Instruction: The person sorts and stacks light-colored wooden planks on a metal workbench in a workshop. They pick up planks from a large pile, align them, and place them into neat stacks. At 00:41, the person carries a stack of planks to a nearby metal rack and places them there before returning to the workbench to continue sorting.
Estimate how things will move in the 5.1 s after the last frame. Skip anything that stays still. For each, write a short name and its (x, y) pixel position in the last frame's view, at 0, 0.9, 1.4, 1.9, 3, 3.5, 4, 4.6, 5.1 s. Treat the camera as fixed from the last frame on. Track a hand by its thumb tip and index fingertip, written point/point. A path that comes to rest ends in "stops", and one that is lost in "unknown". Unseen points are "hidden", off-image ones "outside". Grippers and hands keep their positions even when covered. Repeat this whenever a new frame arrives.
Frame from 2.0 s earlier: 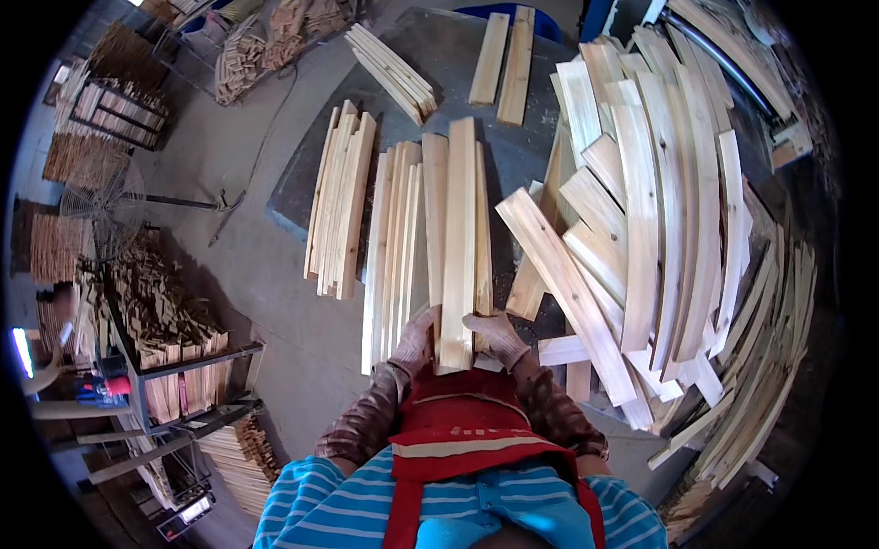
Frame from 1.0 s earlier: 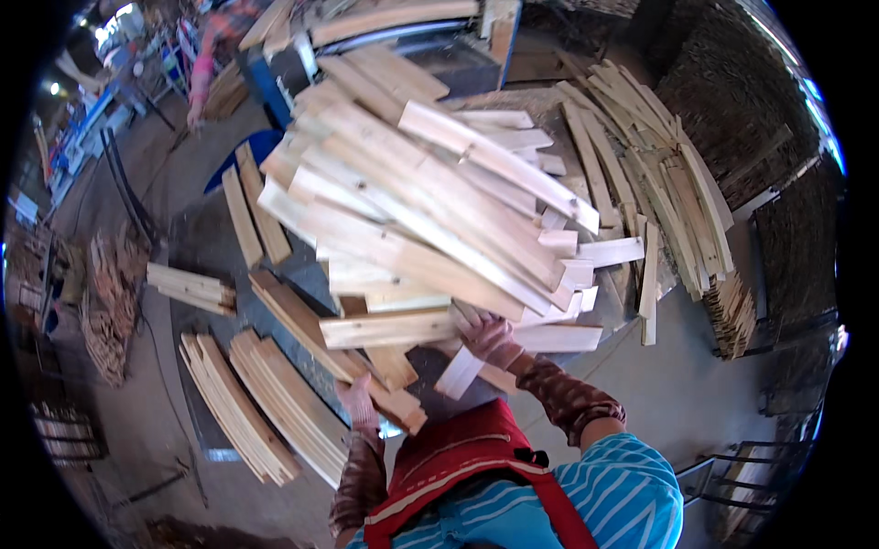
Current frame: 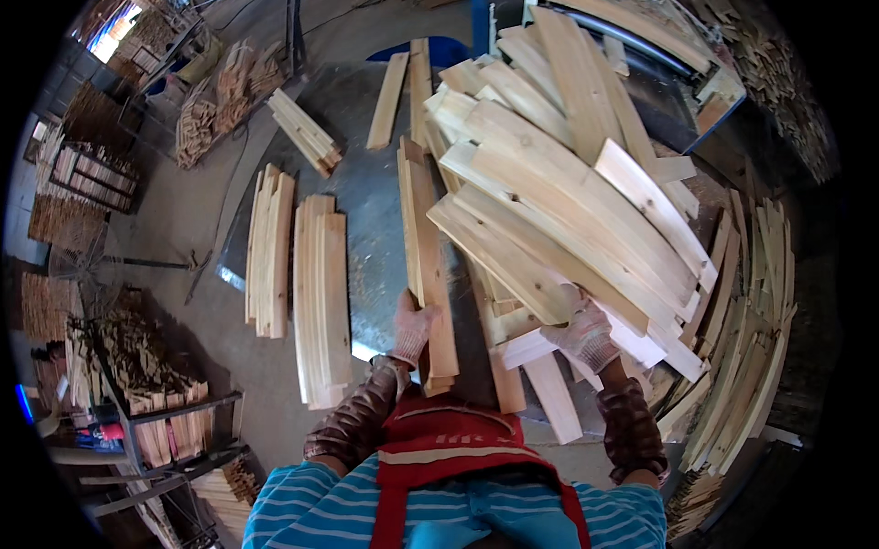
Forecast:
bundle of wooden planks: (427, 264) (403, 283) (404, 316) (410, 313) (397, 313) (392, 316) (368, 304) (391, 306) (430, 293)
knotty pale plank: (515, 272) (418, 283) (426, 316) (426, 316) (442, 313) (435, 315) (434, 310) (427, 303) hidden
tan wooden plank: (549, 255) (549, 255) (549, 255) (470, 308) (451, 294) (447, 293) (444, 290) (444, 301) hidden
left hand: (435, 306)/(425, 292) (398, 298)/(387, 287) (411, 328)/(407, 318) (422, 342)/(398, 327) (392, 334)/(392, 327) (398, 338)/(389, 334) (373, 324)/(360, 322) (396, 314)/(387, 310) (467, 314)/(419, 290)
right hand: (541, 326)/(560, 284) (418, 310)/(417, 295) (536, 323)/(547, 293) (482, 359)/(493, 333) (460, 340)/(462, 330) (452, 342)/(461, 330) (451, 330)/(451, 320) (446, 362)/(457, 322) (671, 381)/(652, 317)

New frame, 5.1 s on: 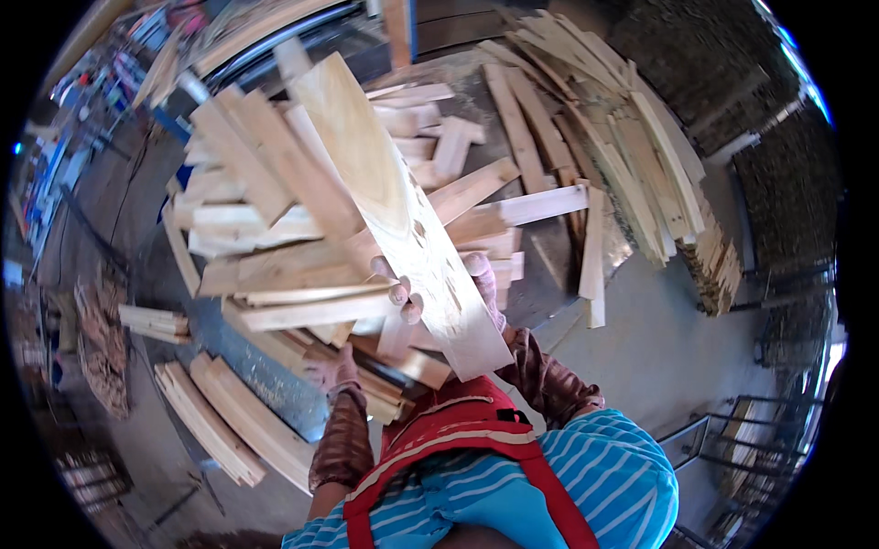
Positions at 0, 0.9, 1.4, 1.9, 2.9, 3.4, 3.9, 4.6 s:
bundle of wooden planks: (309, 357) (293, 349) (291, 360) (301, 375) stops
long tan plank: (299, 165) (299, 165) (299, 165) (294, 190) (580, 114) hidden hidden hidden
broad whitish plank: hidden hidden hidden (333, 124) (333, 124) (333, 124) (454, 74) hidden
wide reddish plank: (240, 158) (240, 158) (240, 158) (240, 158) (268, 182) (288, 169) (241, 191) (273, 207)
left hand: (348, 346)/(303, 361) (327, 363)/(303, 364) (326, 373)/(298, 381) (287, 301)/(275, 280) (269, 192)/(276, 193) (297, 188)/(300, 184) (227, 222)/(254, 208) (284, 250)/(304, 244)
right hand: (470, 264)/(398, 237) (591, 54)/(584, 40) (325, 213)/(320, 165) (348, 279)/(341, 272) (589, 187)/(586, 175) (425, 164)/(422, 139) (488, 59)/(480, 55) (326, 131)/(322, 122)

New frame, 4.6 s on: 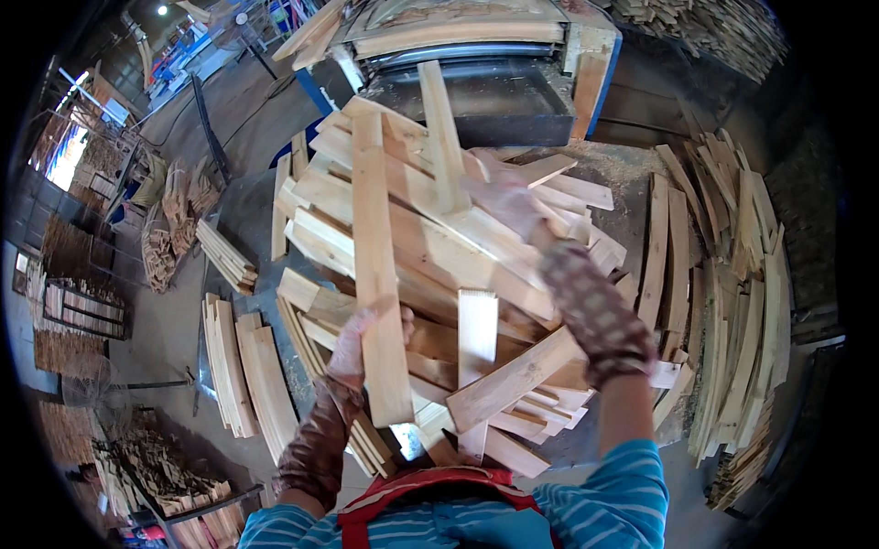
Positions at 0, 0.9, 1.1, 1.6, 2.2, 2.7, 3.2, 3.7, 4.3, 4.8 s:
bundle of wooden planks: (319, 377) (319, 377) (331, 380) (323, 371) (323, 371) (323, 371) (323, 371) (323, 371) (323, 371) (342, 376)
wide reddish plank: (378, 268) (279, 369) (321, 391) (272, 381) (272, 381) (272, 381) hidden hidden hidden hidden
narrow pale plank: (442, 137) (394, 327) (319, 343) (248, 387) (203, 378) (217, 351) (208, 375) stops
finger-jointed pale plank: (475, 360) (475, 360) (475, 360) (475, 360) (475, 360) (499, 391) (443, 348) (273, 372) (311, 389) (311, 383)
broad curved plank: hidden hidden hidden hidden (388, 354) (388, 354) (388, 354) (388, 354) (368, 343) (351, 348)
left hand: (372, 309)/(396, 304) (336, 433)/(334, 432) (362, 433)/(361, 424) (294, 395)/(313, 388) (216, 389)/(216, 388) (224, 378)/(217, 381) (316, 366)/(324, 345) (266, 358)/(291, 347) (306, 380)/(324, 383) (324, 379)/(324, 374)
right hand: (473, 186)/(473, 171) (455, 454)/(468, 414) (399, 446)/(408, 402) (326, 457)/(322, 421) (460, 399)/(463, 371) (486, 445)/(529, 437) (427, 394)/(454, 387) (509, 347)/(522, 331) (445, 386)/(451, 380) (385, 412)/(403, 398)

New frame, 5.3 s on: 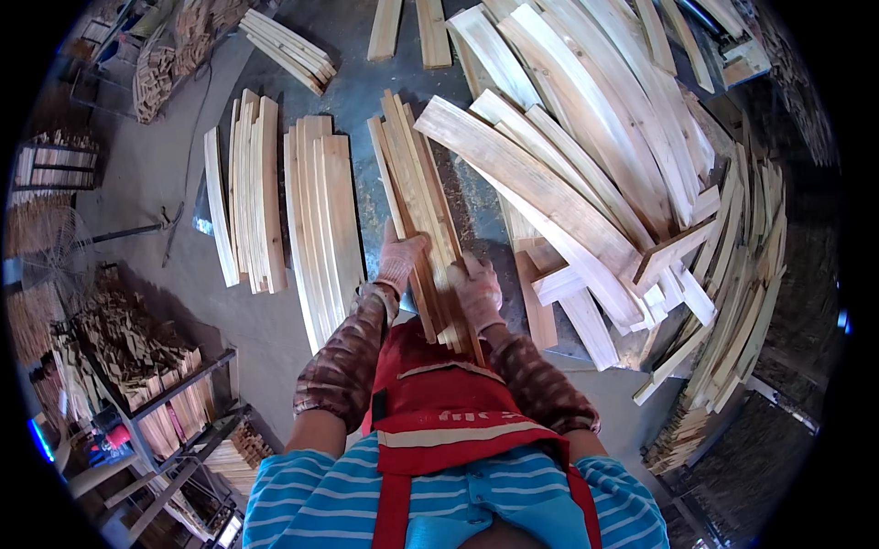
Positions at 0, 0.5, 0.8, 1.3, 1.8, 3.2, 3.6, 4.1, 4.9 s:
bundle of wooden planks: (423, 226) (424, 223) (430, 221) (417, 221) (331, 224) (390, 223) (390, 216) stops
short pale plank: hidden hidden hidden hidden hidden (448, 8) (416, 1) stops
bunch of long planks: hidden hidden hidden hidden hidden (676, 58) (677, 51) (665, 75) (647, 103)
left hand: (422, 237)/(401, 219) (421, 235)/(406, 222) (424, 232)/(407, 213) (416, 239)/(388, 221) (342, 238)/(325, 224) (450, 246)/(406, 222) (472, 218)/(438, 187) (635, 144)/(623, 123) (625, 189)/(608, 172)
right hand: (453, 268)/(466, 253) (468, 264)/(469, 258) (484, 269)/(485, 265) (498, 312)/(503, 302) (375, 296)/(386, 283) (536, 77)/(524, 77) (658, 132)/(681, 117) (641, 191)/(660, 171) (662, 175)/(673, 171)

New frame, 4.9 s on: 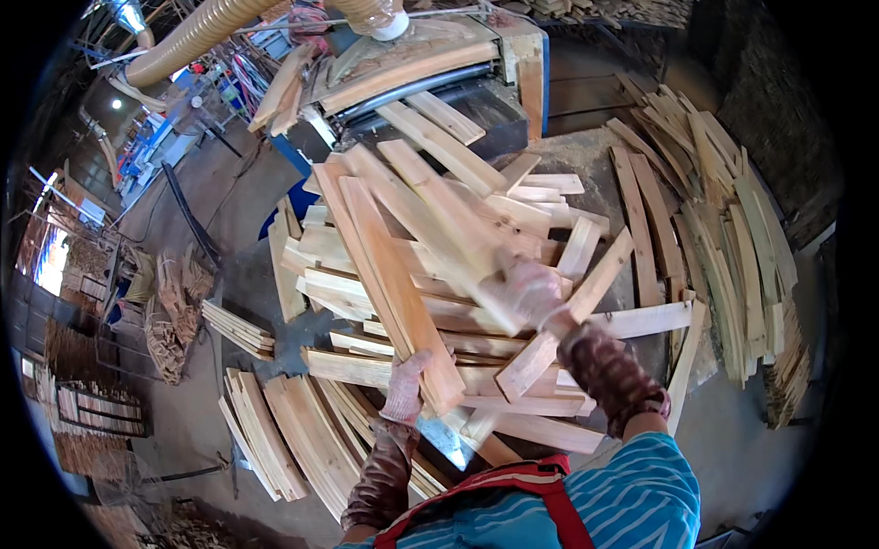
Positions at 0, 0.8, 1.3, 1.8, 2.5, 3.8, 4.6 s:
bunch of long planks: (389, 281) (399, 281) (399, 279) (399, 276) (431, 310) (386, 424) (396, 420)
left hand: (428, 350)/(432, 333) (424, 347)/(425, 336) (435, 333)/(403, 316) (426, 343)/(407, 326) (452, 346)/(436, 323) (422, 470)/(408, 455) (386, 428)/(372, 420)
right hand: (481, 293)/(505, 268) (451, 348)/(470, 299) (479, 308)/(495, 269) (447, 371)/(458, 324) (453, 366)/(452, 331) (435, 465)/(437, 438) (441, 437)/(453, 423)

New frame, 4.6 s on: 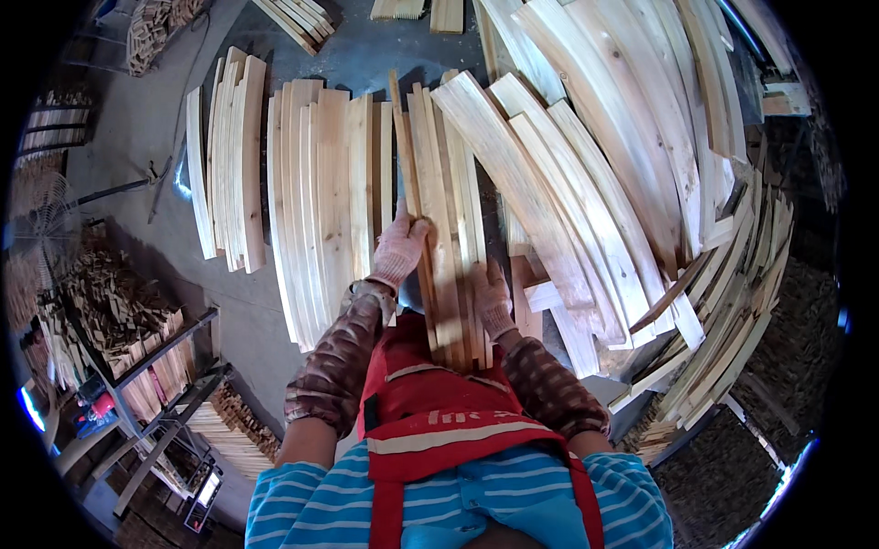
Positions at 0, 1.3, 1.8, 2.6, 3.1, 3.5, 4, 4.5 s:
slim wooden slat: hidden (404, 218) (395, 222) (401, 255) (306, 265) (227, 169) (234, 40) (231, 25)
wide curved pinkish plank: hidden (398, 199) (398, 192) (385, 222) (309, 243) (189, 221) (190, 273) (183, 280)
left hand: (424, 223)/(403, 200) (417, 240)/(380, 227) (423, 239)/(380, 220) (400, 248)/(377, 227) (326, 258)/(307, 220) (203, 255)/(183, 222) (214, 317)/(199, 294) (215, 327)/(198, 312)
right hand: (473, 268)/(485, 256) (493, 290)/(497, 269) (428, 287)/(427, 262) (420, 302)/(431, 261) (346, 281)/(358, 226) (259, 186)/(279, 154) (248, 26)/(261, 28) (271, 31)/(273, 23)

